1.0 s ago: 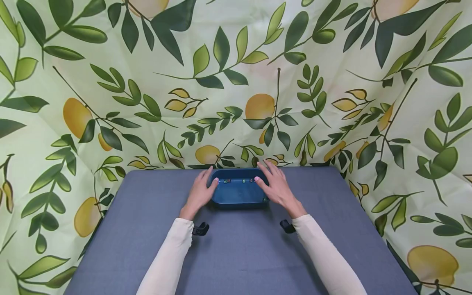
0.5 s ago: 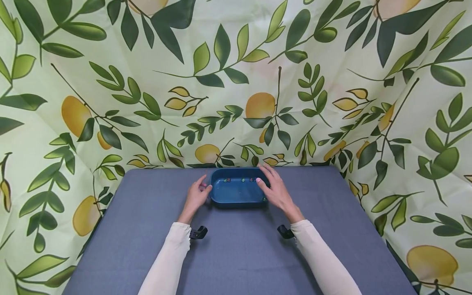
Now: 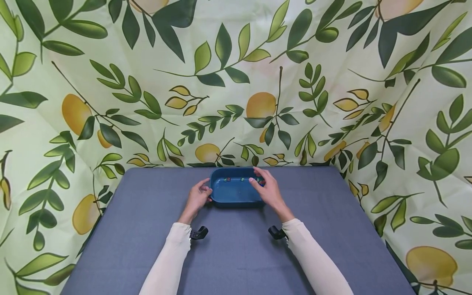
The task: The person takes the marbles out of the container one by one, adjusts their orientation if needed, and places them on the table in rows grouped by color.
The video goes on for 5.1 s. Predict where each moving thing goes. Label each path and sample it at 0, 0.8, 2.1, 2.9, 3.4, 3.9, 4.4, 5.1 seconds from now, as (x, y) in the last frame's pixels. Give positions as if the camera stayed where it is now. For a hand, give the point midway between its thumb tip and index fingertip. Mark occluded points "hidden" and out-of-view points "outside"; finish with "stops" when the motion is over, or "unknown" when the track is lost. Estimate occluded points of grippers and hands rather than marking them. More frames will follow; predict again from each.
red glass marble: hidden hidden hidden (230, 182) (232, 173) (234, 171) (232, 179) (227, 204)
right hand: (254, 174) (238, 172) (230, 179) (230, 182) (233, 173) (235, 171) (232, 179) (227, 207)

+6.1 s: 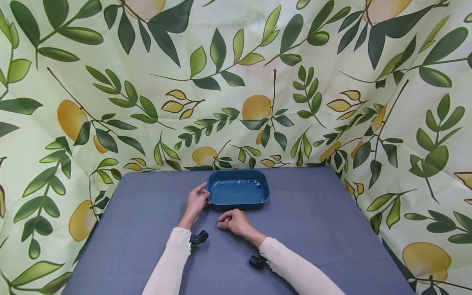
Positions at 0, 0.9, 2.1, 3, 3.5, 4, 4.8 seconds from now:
right hand: (219, 226) (227, 216) (250, 186) (246, 176) (234, 173) (226, 176) (222, 181)

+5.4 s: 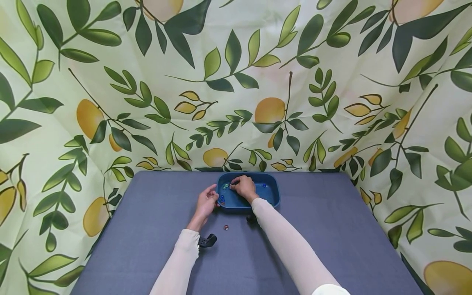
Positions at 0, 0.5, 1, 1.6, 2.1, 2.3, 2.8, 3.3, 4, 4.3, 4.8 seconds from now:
red glass marble: (231, 187) (232, 184) (235, 177) (238, 183) (241, 203) (243, 210) (239, 224) (237, 226) stops
right hand: (232, 187) (233, 184) (236, 177) (239, 184) (242, 205) (244, 212) (240, 227) (239, 229) (238, 231) (238, 231) (244, 225)

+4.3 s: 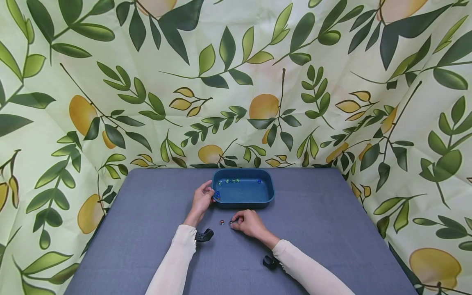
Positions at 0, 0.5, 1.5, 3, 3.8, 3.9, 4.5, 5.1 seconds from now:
red glass marble: hidden hidden hidden (218, 199) (218, 199) (219, 199) (225, 188) (235, 190)
right hand: (233, 226) (239, 219) (231, 190) (221, 202) (221, 202) (221, 201) (225, 189) (236, 191)

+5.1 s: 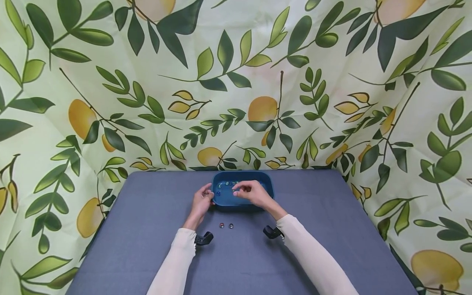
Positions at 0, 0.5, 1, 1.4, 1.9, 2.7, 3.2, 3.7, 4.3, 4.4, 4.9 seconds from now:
red glass marble: (234, 192) (240, 204) (242, 218) (241, 224) stops
right hand: (236, 193) (242, 206) (244, 222) (243, 228) (242, 229) (243, 229) (246, 223) (248, 216) (251, 197) (251, 194) (251, 187)

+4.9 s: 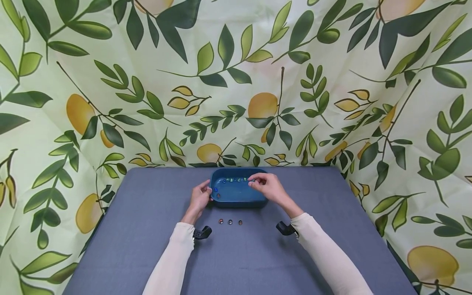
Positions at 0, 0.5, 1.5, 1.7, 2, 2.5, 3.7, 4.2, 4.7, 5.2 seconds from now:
dark glass marble: hidden hidden hidden hidden hidden (221, 184) (221, 184) (219, 183) (222, 177) (227, 174)
right hand: (251, 184) (242, 178) (224, 184) (222, 185) (221, 185) (222, 185) (221, 182) (220, 183) (223, 177) (228, 175)

